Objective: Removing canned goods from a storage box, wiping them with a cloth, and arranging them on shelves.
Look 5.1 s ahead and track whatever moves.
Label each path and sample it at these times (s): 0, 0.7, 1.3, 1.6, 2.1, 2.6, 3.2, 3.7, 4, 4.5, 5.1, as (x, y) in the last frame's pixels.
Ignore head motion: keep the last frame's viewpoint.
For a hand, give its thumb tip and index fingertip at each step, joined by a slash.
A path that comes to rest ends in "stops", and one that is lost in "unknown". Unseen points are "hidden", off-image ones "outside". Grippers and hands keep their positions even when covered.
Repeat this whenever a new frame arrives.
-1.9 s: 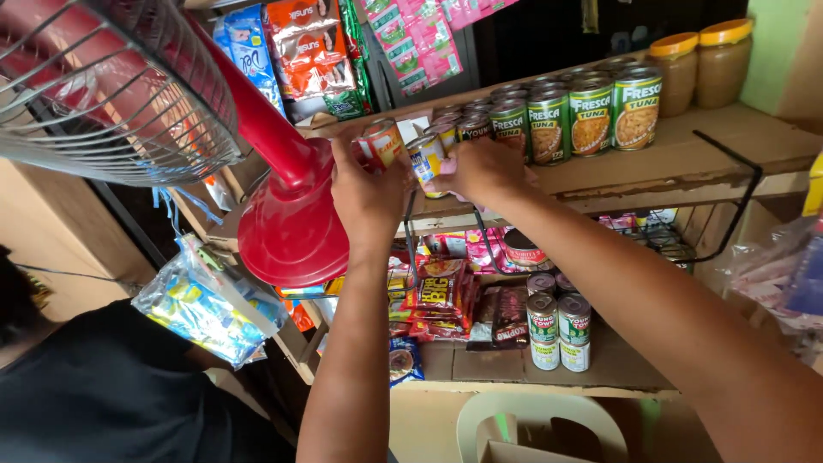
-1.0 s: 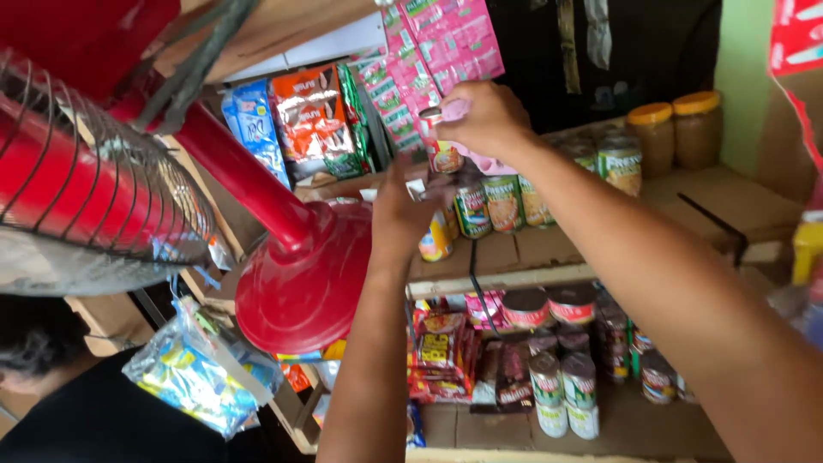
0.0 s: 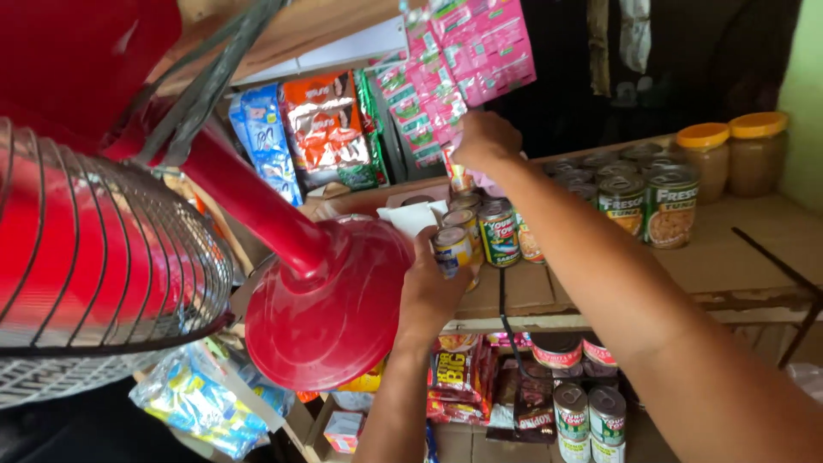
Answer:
pink cloth: (481, 175) (481, 174) (525, 152) (578, 247) outside outside outside outside outside (727, 455) (599, 201)
orange and red can: (459, 167) (457, 165) (483, 142) stops
yellow Argentina can: (453, 253) (452, 251) (459, 235) (498, 244) stops
green Fresca tuna can: hidden hidden hidden hidden hidden hidden hidden outside outside (660, 415) (546, 200)
left hand: (476, 265)/(436, 227) (476, 271)/(427, 227) (484, 249)/(415, 209) (519, 287)/(493, 258) outside outside outside outside outside (685, 454)/(650, 369) (545, 211)/(518, 177)
right hand: (459, 160)/(459, 138) (454, 159)/(455, 133) (478, 134)/(491, 112) (521, 230)/(546, 248) outside outside outside outside outside (705, 405)/(687, 399) (588, 217)/(606, 194)

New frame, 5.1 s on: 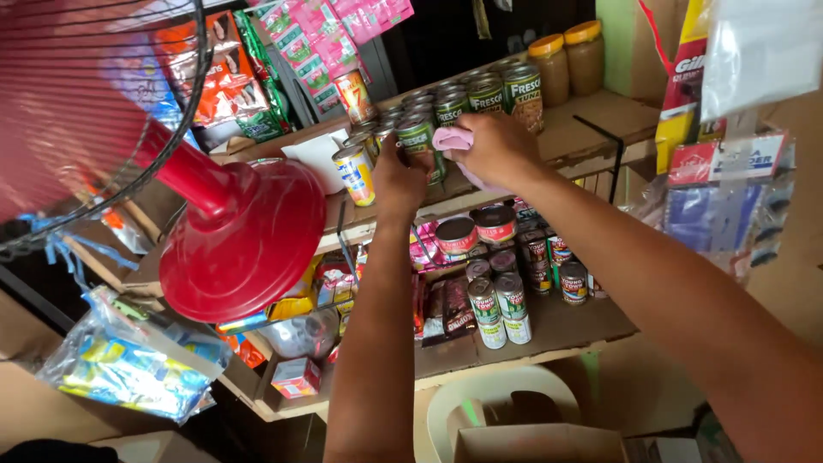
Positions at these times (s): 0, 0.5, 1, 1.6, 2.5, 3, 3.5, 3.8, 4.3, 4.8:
pink cloth: (455, 141) (463, 146) (483, 174) (603, 419) (563, 455) (571, 440) (567, 343) (590, 325) (665, 331) (636, 251)
green Fresca tuna can: (419, 148) (413, 147) (437, 145) stops
green Fresca tuna can: hidden hidden hidden hidden hidden outside (561, 390) (557, 366) (591, 315) (566, 176)
left hand: (420, 157)/(393, 131) (432, 159)/(389, 145) (449, 180)/(420, 165) (549, 385)/(551, 385) (558, 459)/(557, 459) (546, 442)/(568, 458) (535, 356)/(581, 384) (534, 334)/(558, 346) (568, 289)/(585, 297) (615, 202)/(537, 124)
right hand: (449, 156)/(460, 134) (461, 155)/(465, 135) (479, 185)/(472, 159) (582, 400)/(580, 387) (559, 459)/(559, 451) (561, 424)/(557, 412) (556, 344)/(557, 342) (588, 316)/(587, 307) (656, 347)/(676, 346) (563, 228)/(570, 205)

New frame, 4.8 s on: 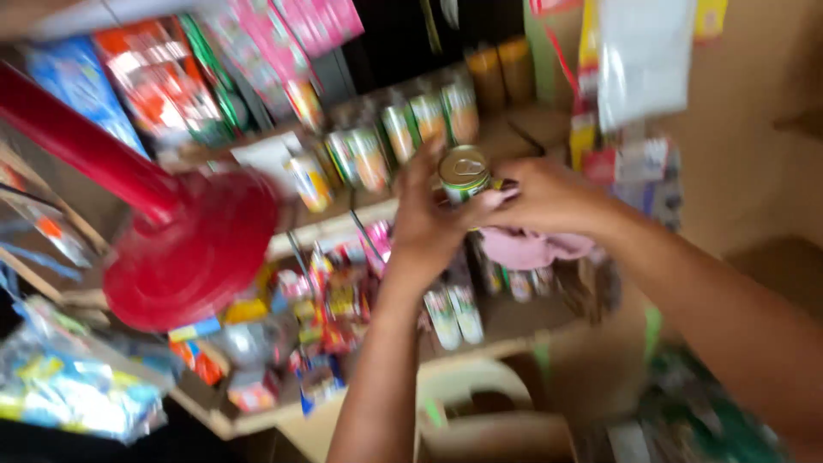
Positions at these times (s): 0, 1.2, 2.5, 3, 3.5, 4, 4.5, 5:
pink cloth: (530, 242) (448, 194) outside outside outside (502, 386) (524, 371) (505, 350)
green Fresca tuna can: (465, 179) (406, 145) hidden hidden hidden hidden hidden (400, 162)
yellow Argentina can: hidden hidden hidden hidden hidden (480, 384) (473, 351) (436, 305)
left hand: (495, 199)/(435, 135) (386, 178)/(344, 156) outside outside outside/(482, 461) (471, 379)/(465, 381) (479, 336)/(446, 335) (456, 318)/(417, 279)
right hand: (469, 224)/(480, 204) (410, 180)/(442, 147) outside outside outside (501, 368)/(491, 363) (522, 341)/(511, 338) (444, 347)/(439, 310)

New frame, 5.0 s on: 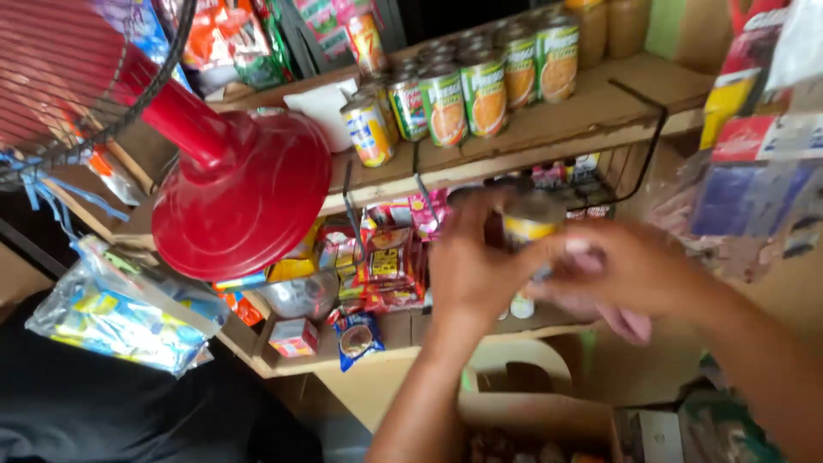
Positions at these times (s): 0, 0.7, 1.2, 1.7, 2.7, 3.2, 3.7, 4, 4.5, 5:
pink cloth: (604, 293) (428, 163) (474, 93) (467, 76) (582, 306) (553, 428) outside outside (517, 382) (587, 331)
yellow Argentina can: (369, 132) (344, 104) (341, 119) (339, 121) hidden hidden hidden hidden hidden hidden
yellow Argentina can: (531, 234) (374, 102) (373, 110) (369, 105) hidden hidden hidden hidden hidden hidden
yellow Argentina can: outside outside outside outside outside outside (481, 446) (489, 426) (502, 391) (544, 347)
left hand: (573, 247)/(515, 201) (354, 113)/(332, 81) (342, 117)/(325, 86) (337, 129)/(319, 90) (564, 298)/(562, 278) (479, 424)/(482, 424) outside outside (516, 408)/(499, 382) (545, 340)/(532, 331)
right hand: (530, 283)/(523, 243) (367, 141)/(398, 137) (390, 111)/(377, 75) (393, 103)/(392, 83) (559, 274)/(564, 261) (546, 414)/(546, 407) outside outside (507, 387)/(504, 371) (597, 309)/(582, 307)

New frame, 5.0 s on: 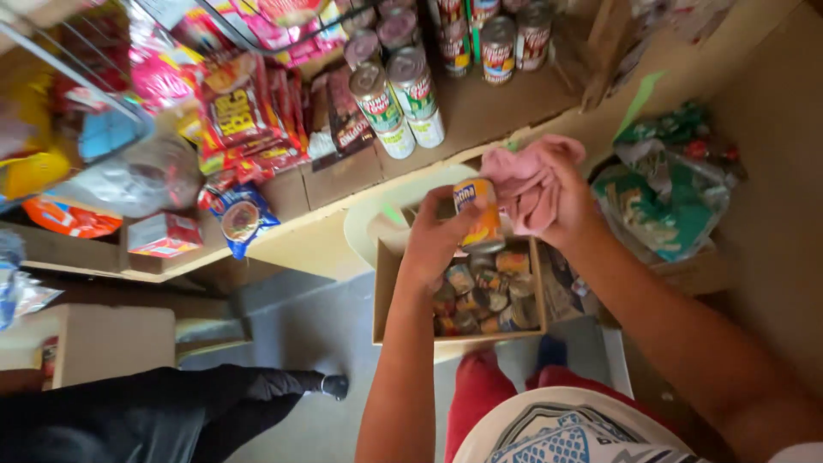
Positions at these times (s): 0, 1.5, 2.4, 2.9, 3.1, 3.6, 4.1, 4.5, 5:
pink cloth: (527, 184) outside outside outside outside outside outside outside outside
yellow Argentina can: (478, 216) outside outside outside outside outside hidden hidden hidden
left hand: (479, 208)/(463, 194) outside outside outside outside outside unknown

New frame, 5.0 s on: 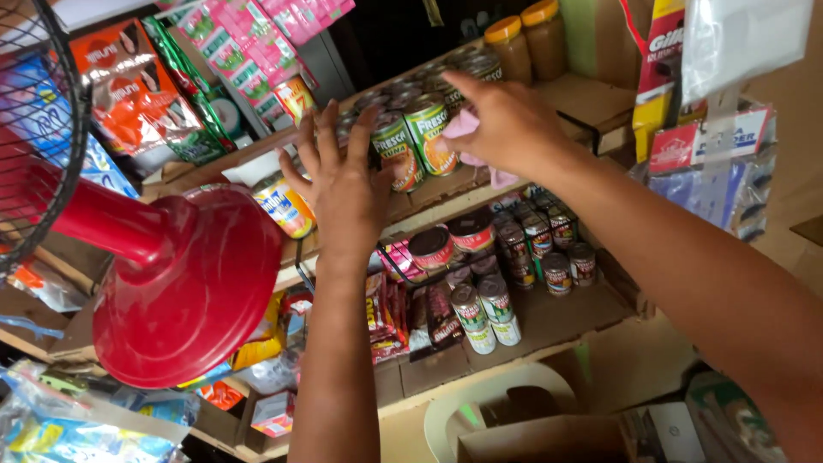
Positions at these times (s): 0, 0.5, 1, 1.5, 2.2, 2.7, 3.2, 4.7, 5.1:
pink cloth: (476, 144) (575, 321) (590, 427) outside (514, 442) (544, 435) (562, 409) (642, 323) (623, 162)
red can with blue band: hidden hidden hidden hidden hidden (523, 439) (520, 413) (529, 277) (560, 93)
left hand: (394, 173)/(372, 118) (564, 328)/(538, 295) (510, 433)/(508, 422) outside (517, 458)/(507, 437) (539, 457)/(519, 413) (539, 436)/(511, 393) (544, 311)/(504, 232) (582, 91)/(514, 59)
right hand: (441, 153)/(450, 81) (559, 292)/(564, 286) (588, 424)/(581, 408) outside (510, 456)/(505, 438) (539, 431)/(542, 410) (562, 407)/(551, 377) (620, 308)/(604, 272) (599, 151)/(599, 55)

